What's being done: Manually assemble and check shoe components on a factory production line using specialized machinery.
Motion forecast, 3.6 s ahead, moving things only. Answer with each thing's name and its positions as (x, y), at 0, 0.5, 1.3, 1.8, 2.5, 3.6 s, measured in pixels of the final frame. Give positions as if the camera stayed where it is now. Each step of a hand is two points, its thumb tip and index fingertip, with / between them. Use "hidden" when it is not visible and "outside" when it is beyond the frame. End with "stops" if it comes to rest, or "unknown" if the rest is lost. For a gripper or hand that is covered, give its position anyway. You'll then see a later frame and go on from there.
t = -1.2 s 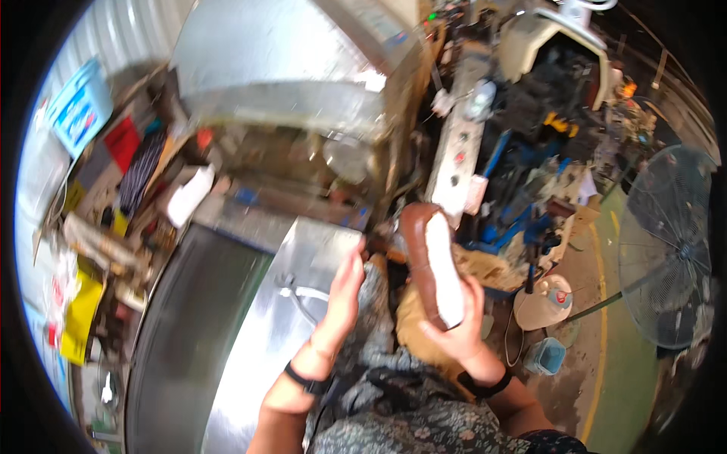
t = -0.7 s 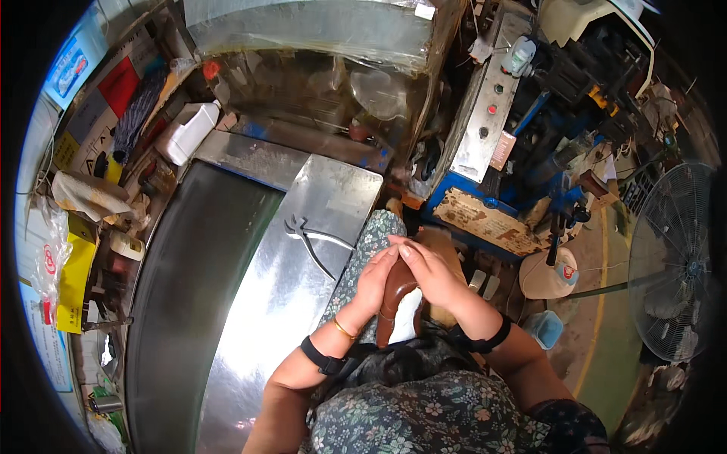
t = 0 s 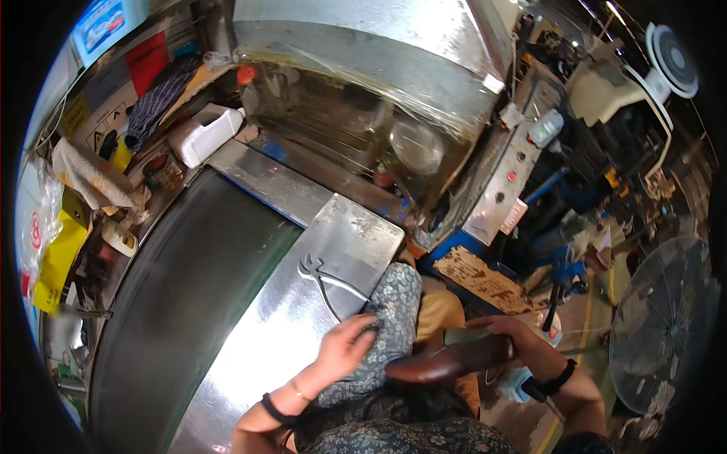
brown leather shoe on a last: (450, 358) (331, 167) (329, 149) stops
left hand: (367, 341)/(369, 323) (279, 388)/(281, 378) (382, 370)/(382, 349) (383, 385)/(380, 365) (389, 342)/(398, 328) unknown
right hand: (484, 324)/(460, 323) (330, 190)/(334, 176) (359, 365)/(352, 350) (374, 399)/(362, 398) (378, 387)/(370, 375) (431, 342)/(431, 336)

